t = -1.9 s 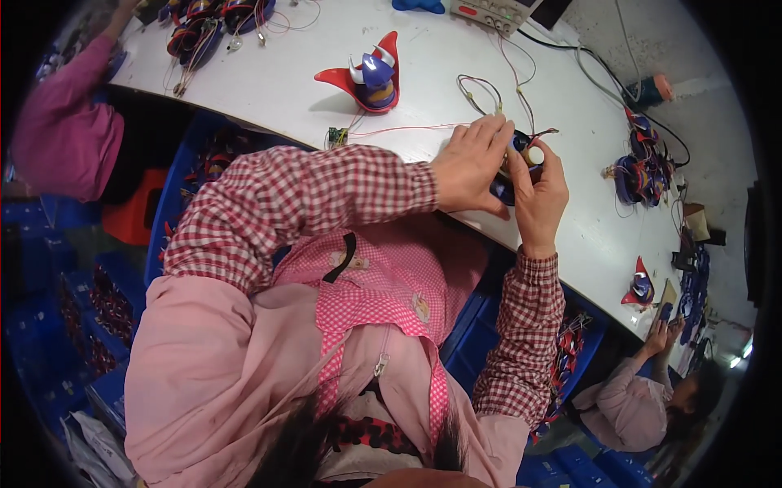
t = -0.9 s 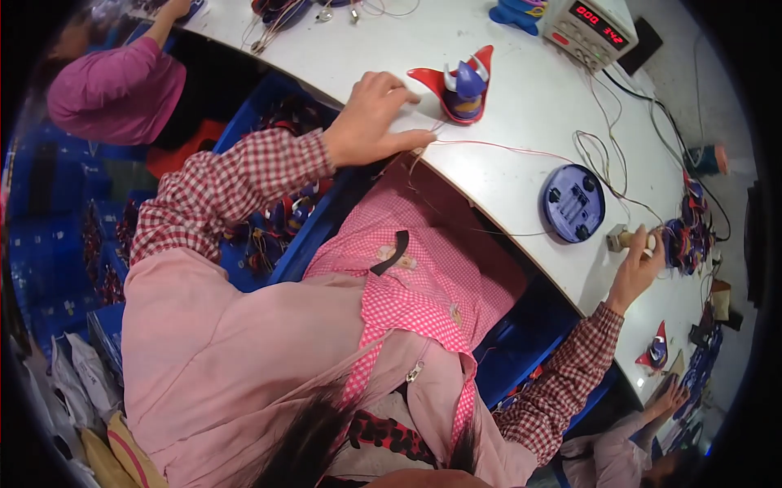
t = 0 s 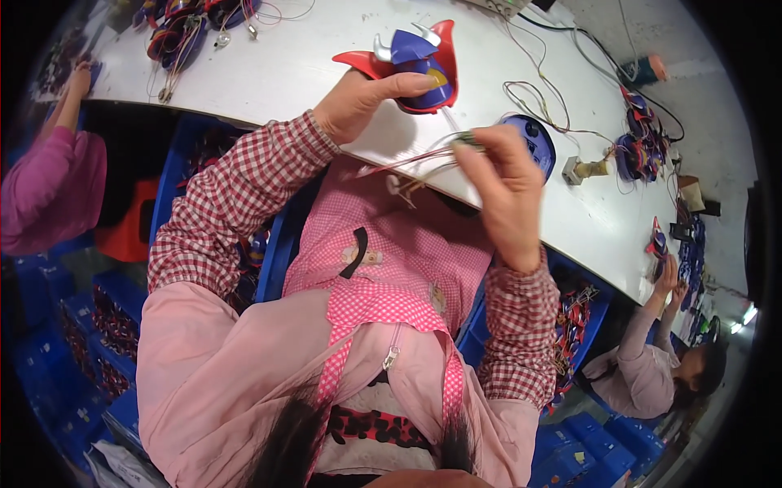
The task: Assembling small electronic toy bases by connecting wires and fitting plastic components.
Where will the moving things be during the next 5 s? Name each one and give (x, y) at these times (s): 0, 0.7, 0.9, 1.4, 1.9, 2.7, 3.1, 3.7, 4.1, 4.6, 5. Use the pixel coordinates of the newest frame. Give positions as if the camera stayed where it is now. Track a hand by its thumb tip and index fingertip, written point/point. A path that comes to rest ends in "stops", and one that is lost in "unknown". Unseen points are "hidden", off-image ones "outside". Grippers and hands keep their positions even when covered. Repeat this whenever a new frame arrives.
purple horned toy head with red collar: (415, 67) (521, 126) (497, 89) (101, 40) (133, 43) hidden hidden hidden hidden hidden hidden
round purple toy base: (530, 146) (533, 168) (511, 145) (117, 36) hidden hidden hidden hidden hidden hidden hidden
small circuit boards with wires: (464, 143) (497, 190) (464, 188) (115, 79) hidden hidden hidden hidden hidden hidden hidden
purple horned toy head with red collar: hidden hidden hidden hidden hidden (639, 148) (639, 143) (657, 94) (670, 47) (588, 21) (471, 18)
round purple toy base: hidden hidden hidden hidden (627, 151) (627, 151) (614, 165) (636, 144) (694, 197) (676, 172) (531, 143)
small circuit boards with wires: hidden hidden hidden hidden hidden hidden hidden (642, 141) (666, 152) hidden (422, 109)
left hand: (430, 83)/(434, 69) (516, 162)/(509, 137) (514, 136)/(518, 99) (102, 31)/(103, 22) (120, 53)/(127, 50) outside (633, 167)/(635, 129) (672, 115)/(659, 108) (693, 48)/(686, 38) unknown
right hand: (458, 150)/(464, 140) (553, 133)/(560, 138) (545, 95)/(548, 94) (406, 99)/(411, 86) (362, 121)/(372, 101) (638, 174)/(632, 173) (623, 164)/(615, 169) (644, 164)/(638, 167) (691, 210)/(685, 209) (695, 205)/(687, 197) (563, 160)/(554, 164)

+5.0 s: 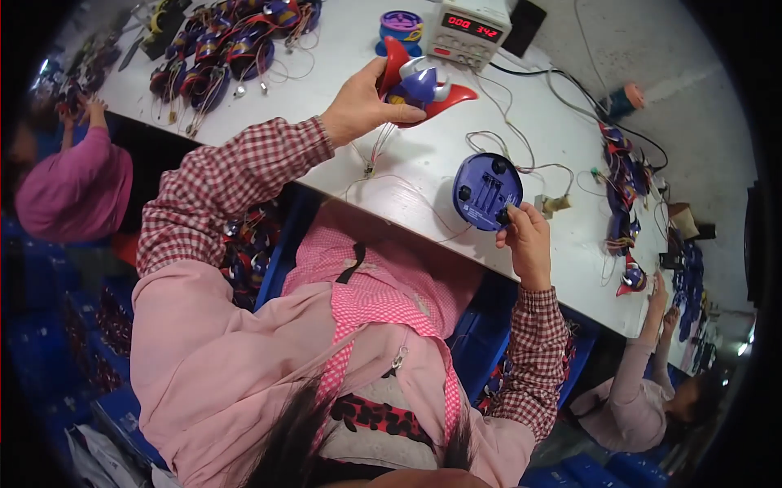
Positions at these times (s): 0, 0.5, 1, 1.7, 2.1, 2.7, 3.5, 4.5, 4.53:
wired battery test plug: (552, 205) (552, 205) (545, 194) (486, 203) (484, 193) stops
purple horned toy head with red collar: (418, 85) (379, 90) stops
small circuit boards with wires: (370, 168) (364, 153) (364, 153) (364, 153) (364, 153) (371, 158) (376, 160) (393, 160) (393, 160)
left hand: (425, 116)/(410, 72) (380, 108)/(364, 82) (456, 175)/(453, 150) (465, 173)/(463, 164) (464, 169)/(464, 161) (296, 128)/(289, 117) (302, 130)/(295, 126) (304, 147)/(299, 136) (303, 149)/(298, 138)
right hand: (513, 205)/(507, 209) (518, 223)/(521, 227) (548, 188)/(548, 185) (477, 198)/(490, 196) (482, 186)/(492, 188) (417, 221)/(423, 211) (379, 151)/(392, 157) (343, 231)/(344, 234) (344, 233)/(344, 236)

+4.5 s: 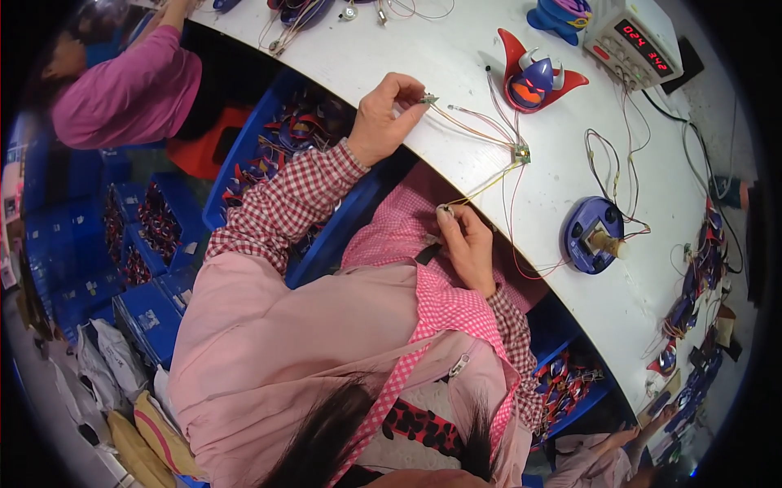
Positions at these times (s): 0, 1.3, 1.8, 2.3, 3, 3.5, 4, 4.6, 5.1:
wired battery test plug: (602, 242) (602, 242) (602, 242) (602, 242) (602, 242) (602, 242) (602, 242) (607, 245) (644, 271)
round purple toy base: (593, 234) (593, 234) (593, 234) (593, 234) (593, 234) (593, 234) (593, 234) (597, 240) (608, 240)
small circuit boards with wires: (520, 154) (546, 155) (550, 154) (550, 155) (547, 156) (545, 157) (542, 156) stops
left hand: (424, 106)/(422, 93) (460, 189)/(466, 186) (467, 176)/(470, 169) (476, 185)/(477, 181) (474, 185)/(474, 182) (474, 156)/(487, 137) (530, 179)/(547, 165) (568, 260)/(617, 207) (545, 233)/(578, 191)
right hand: (443, 215)/(440, 215) (479, 193)/(486, 189) (478, 196)/(485, 191) (475, 202)/(487, 197) (478, 202)/(486, 197) (464, 237)/(472, 224) (492, 276)/(500, 260) (594, 233)/(610, 231) (650, 263)/(653, 264)

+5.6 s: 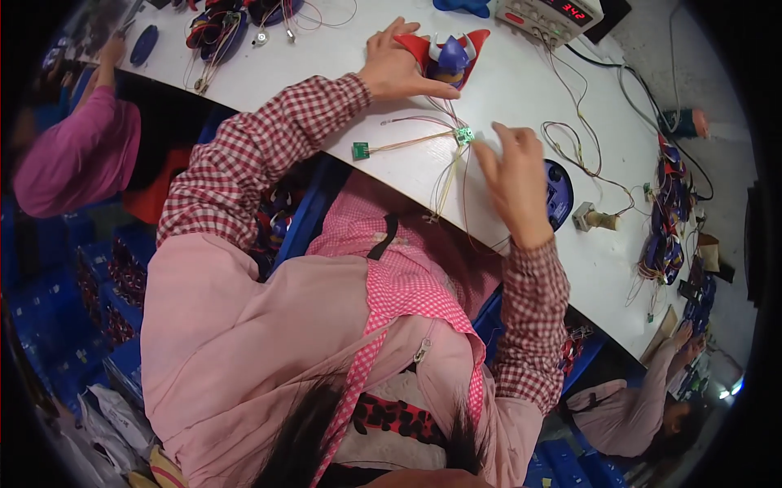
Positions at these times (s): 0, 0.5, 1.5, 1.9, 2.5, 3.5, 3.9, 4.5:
purple horned toy head with red collar: (448, 60) (481, 68) (547, 163) (498, 81) (459, 35) (137, 21) (177, 11) (154, 32)
round purple toy base: (553, 195) (553, 195) (540, 208) (529, 121) (495, 70) (162, 23) hidden hidden
small circuit boards with wires: (463, 134) (481, 134) (478, 198) (469, 152) (462, 112) (178, 55) hidden hidden
left hand: (444, 99)/(426, 41) (479, 105)/(469, 64) (545, 187)/(549, 163) (505, 82)/(516, 87) (480, 37)/(481, 41) (161, 36)/(159, 14) (173, 22)/(175, 31) (145, 36)/(133, 39)
right hand: (482, 150)/(497, 132) (472, 139)/(481, 134) (567, 173)/(582, 165) (589, 151)/(588, 135) (482, 119)/(474, 109) (411, 199)/(423, 183) (392, 198)/(404, 180) (658, 299)/(655, 292)

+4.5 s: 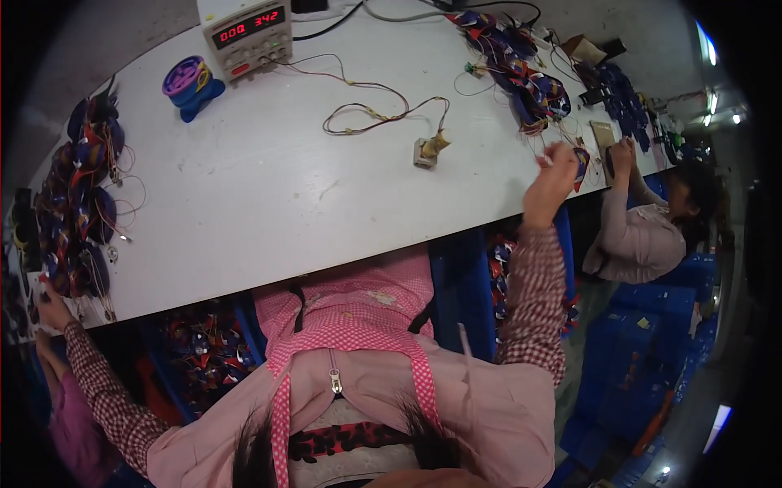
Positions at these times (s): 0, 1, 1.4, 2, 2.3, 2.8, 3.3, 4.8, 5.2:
wired battery test plug: (430, 149) (430, 149) (430, 149) (430, 149) (430, 149) (430, 149) (421, 141) (364, 185) (357, 189)
purple horned toy head with red collar: hidden (517, 147) (499, 184) (297, 264) (189, 212) (204, 141) (199, 171) stops
round purple toy base: hidden (515, 175) (518, 211) (438, 247) (365, 200) (352, 191) stops
small circuit boards with wires: hidden (478, 192) (460, 232) (334, 260) (234, 282) (265, 284) (265, 284) (265, 284) (222, 217)
left hand: (48, 285)/(42, 292) (528, 160)/(494, 111) (505, 206)/(472, 151) (336, 293)/(268, 233) (225, 226)/(170, 208) (234, 156)/(187, 152) (249, 192)/(218, 173) (259, 200)/(249, 182) (222, 217)/(218, 205)
right hand: (562, 148)/(555, 144) (520, 176)/(518, 172) (513, 215)/(515, 208) (465, 246)/(460, 233) (398, 201)/(398, 193) (437, 167)/(445, 153) (435, 128)/(427, 125) (374, 182)/(379, 169) (345, 278)/(344, 268)

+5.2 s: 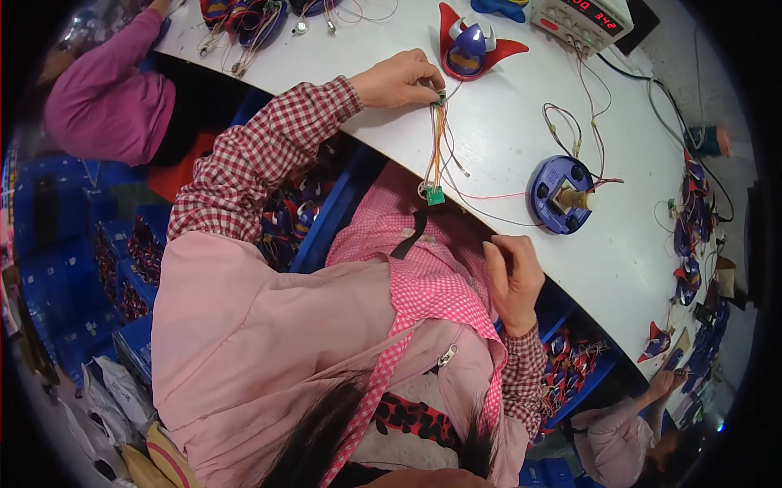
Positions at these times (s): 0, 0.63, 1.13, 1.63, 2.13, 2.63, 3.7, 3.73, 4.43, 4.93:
left hand: (434, 98)/(436, 86) (443, 98)/(446, 88) (441, 97)/(447, 86) (418, 192)/(417, 184) (424, 192)/(427, 197) (418, 189)/(420, 186) (426, 180)/(439, 171) (427, 178)/(440, 169) (431, 163)/(435, 169) (437, 166)/(435, 175)
right hand: (492, 246)/(501, 239) (453, 233)/(458, 227) (439, 203)/(448, 187) (461, 197)/(466, 182) (464, 195)/(467, 180) (464, 193)/(469, 178) (452, 186)/(458, 177) stops

